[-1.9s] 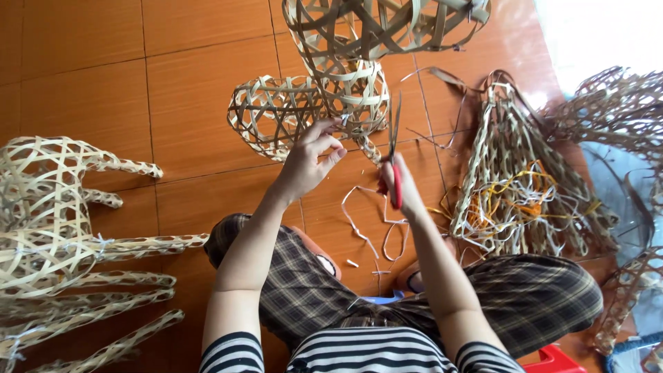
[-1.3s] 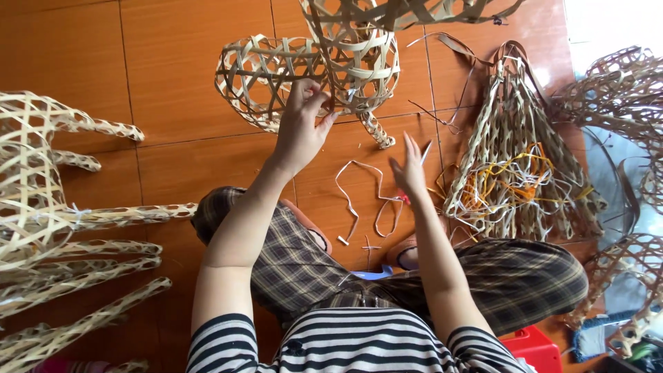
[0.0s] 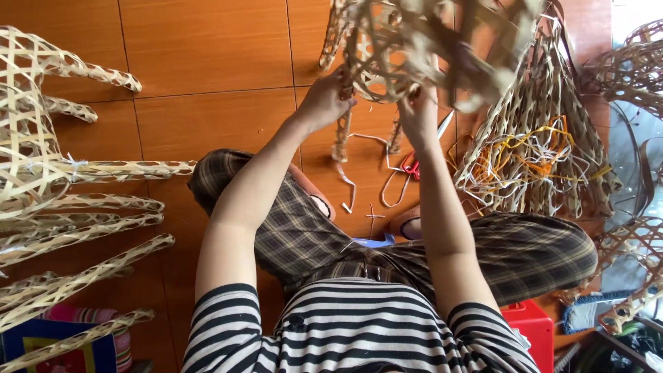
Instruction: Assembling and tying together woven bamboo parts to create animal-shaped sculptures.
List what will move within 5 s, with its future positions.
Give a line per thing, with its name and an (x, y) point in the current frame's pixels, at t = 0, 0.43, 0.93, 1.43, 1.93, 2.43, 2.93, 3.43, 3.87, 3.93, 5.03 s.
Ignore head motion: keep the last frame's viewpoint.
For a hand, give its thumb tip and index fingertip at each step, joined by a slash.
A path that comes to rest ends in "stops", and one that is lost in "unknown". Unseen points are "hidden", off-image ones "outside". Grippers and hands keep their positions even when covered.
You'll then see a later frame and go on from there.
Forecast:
woven bamboo animal: (388, 47) (404, 46) (398, 45) (421, 56) (398, 47) (398, 22) (387, 37) (390, 28) (390, 29) (388, 29) (382, 25)
left hand: (359, 102)/(360, 72) (349, 101)/(351, 77) (367, 96)/(333, 31) (357, 75)/(353, 6) (373, 79)/(352, 18) (363, 98)/(333, 34) (361, 107)/(349, 56) (354, 103)/(339, 36) (351, 104)/(329, 40) (353, 102)/(329, 41) (344, 94)/(334, 33)
right hand: (399, 90)/(405, 79) (412, 98)/(414, 96) (406, 91)/(414, 68) (388, 112)/(404, 89) (385, 115)/(401, 91) (402, 96)/(418, 49) (408, 89)/(401, 10) (465, 104)/(474, 83) (405, 113)/(425, 85) (407, 111)/(423, 84) (405, 111)/(408, 98)

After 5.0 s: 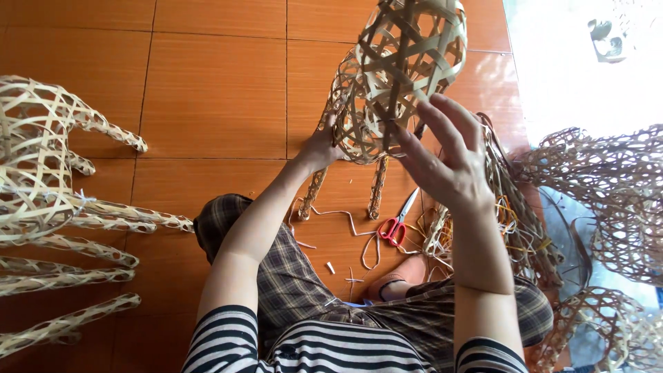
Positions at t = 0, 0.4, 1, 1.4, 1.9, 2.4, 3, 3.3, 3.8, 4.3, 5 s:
woven bamboo animal: (378, 98) (380, 103) (406, 101) (418, 91) (425, 97) (426, 100) (420, 105) (421, 105) (408, 117) (414, 118) (425, 116)
left hand: (342, 151)/(337, 106) (338, 147)/(336, 103) (370, 161)/(353, 85) (391, 138)/(389, 89) (396, 149)/(387, 99) (395, 147)/(387, 103) (398, 150)/(390, 105) (387, 145)/(376, 93) (398, 157)/(393, 120) (394, 154)/(397, 117) (398, 159)/(393, 113)
right hand: (398, 149)/(404, 130) (407, 147)/(400, 127) (412, 152)/(397, 134) (413, 150)/(395, 134) (395, 178)/(434, 113) (399, 180)/(411, 128) (400, 173)/(409, 129) (414, 169)/(422, 125) (405, 169)/(434, 131) (405, 166)/(440, 146) (463, 123)/(515, 71)

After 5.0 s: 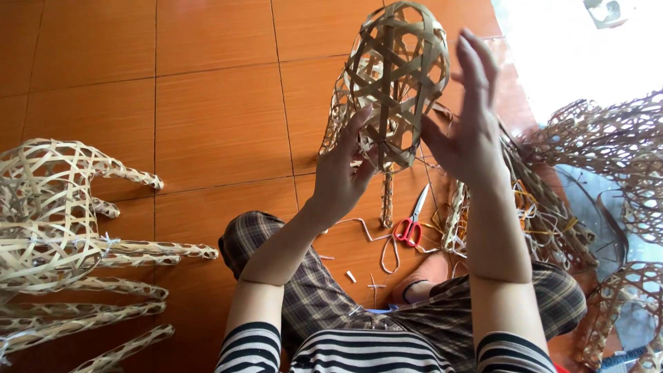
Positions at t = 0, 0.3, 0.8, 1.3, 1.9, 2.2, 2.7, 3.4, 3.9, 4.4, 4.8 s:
woven bamboo animal: (383, 104) (378, 112) (380, 123) (386, 130) (375, 114) (356, 99) (317, 83) (316, 100) stops
white plastic string: (363, 224) (363, 224) (363, 224) (363, 224) (363, 224) (363, 224) (351, 215) (362, 185) (371, 201) (387, 172) (365, 189)
left hand: (377, 150)/(363, 107) (346, 155)/(332, 112) (348, 164)/(339, 149) (346, 149)/(344, 138) (339, 153)/(333, 143) (347, 153)/(336, 152) (337, 137)/(330, 139) (354, 166)/(366, 171) (369, 187)/(380, 175) (330, 176)/(326, 181) (354, 186)/(348, 189)
right hand: (427, 105)/(463, 47) (439, 96)/(446, 47) (411, 146)/(419, 124) (394, 166)/(398, 150) (387, 162)/(393, 148) (385, 151)/(390, 135) (359, 226)/(359, 219) (385, 171)/(385, 165) (405, 177)/(400, 171) (455, 170)/(449, 167) (370, 189)/(371, 183)

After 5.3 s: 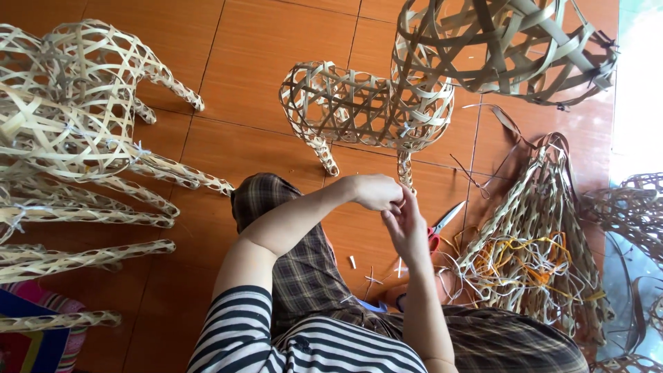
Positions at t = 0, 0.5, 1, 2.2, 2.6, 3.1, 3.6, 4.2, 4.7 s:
white plastic string: (397, 209) (410, 193) (417, 179) (410, 246) (443, 218) (450, 315) (439, 172) (425, 217) (454, 199)
left hand: (394, 210)/(390, 209) (382, 173)/(378, 175) (395, 146)/(395, 138) (413, 134)/(407, 130) (406, 133)/(406, 128) (405, 131)/(405, 129) (406, 132)/(406, 130) (408, 136)/(405, 131) (407, 140)/(406, 126)
right hand: (386, 212)/(399, 187) (417, 198)/(418, 199) (402, 173)/(424, 156) (397, 167)/(412, 163) (427, 198)/(430, 186) (412, 365)/(402, 334) (436, 181)/(441, 189) (428, 138)/(438, 138) (428, 135)/(423, 129)

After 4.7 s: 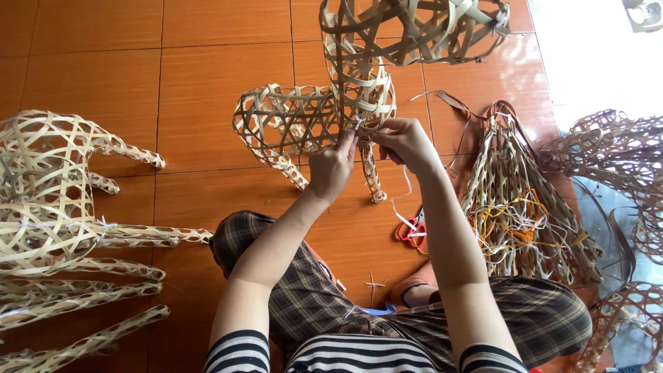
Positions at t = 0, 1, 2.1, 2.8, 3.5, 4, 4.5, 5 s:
woven bamboo animal: (347, 109) (360, 121) (366, 145) (374, 141) (369, 130) (363, 138) (367, 134) (357, 135)
white plastic string: (406, 186) (383, 234) (367, 213) (375, 194) (356, 227) (344, 206) (341, 192) (342, 216)
left hand: (357, 142)/(353, 130) (344, 148)/(343, 148) (350, 161)/(349, 160) (368, 173)/(364, 176) (354, 163)/(358, 160) (348, 171)/(349, 174) (342, 151)/(346, 155) (351, 165)/(355, 170)
right hand: (373, 133)/(367, 129) (376, 149)/(362, 149) (383, 163)/(367, 157) (380, 181)/(384, 179) (364, 169)/(365, 152) (352, 178)/(358, 167) (353, 167)/(358, 157) (367, 169)/(373, 159)

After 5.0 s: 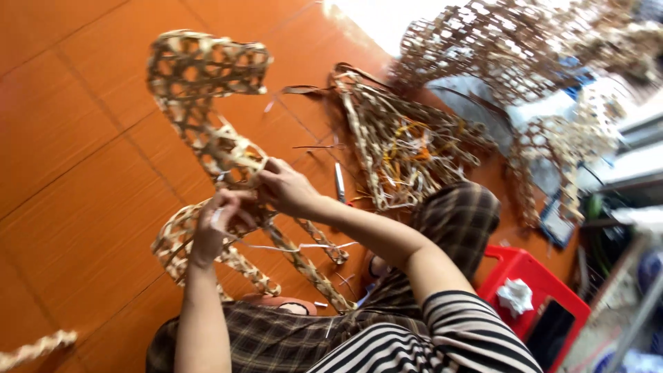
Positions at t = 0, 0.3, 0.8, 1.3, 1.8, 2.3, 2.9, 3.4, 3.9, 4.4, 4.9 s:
woven bamboo animal: (228, 171) (243, 160) (239, 159) (244, 170) (245, 163) (246, 173) (252, 164) (249, 164) (258, 166) (239, 167) (203, 134)
white plastic string: (264, 247) (250, 238) (296, 233) (271, 236) hidden hidden (319, 225) (325, 216) (347, 221) (282, 254) (287, 204)
left hand: (240, 200)/(248, 201) (228, 186)/(236, 196) (240, 191)/(233, 185) (247, 195)/(246, 193) (249, 185)/(245, 185) (247, 187)/(251, 186) (247, 183)/(237, 177) (260, 183)/(256, 191) (260, 191)/(266, 194) (241, 189)/(248, 199) (224, 182)/(223, 185)
right hand: (260, 192)/(259, 180) (240, 179)/(235, 184) (240, 200)/(248, 193) (253, 212)/(249, 206) (252, 195)/(225, 172) (249, 199)/(245, 191) (256, 186)/(251, 183) (257, 177)/(249, 171) (267, 218)/(265, 213) (300, 273)/(296, 255) (314, 204)/(317, 203)

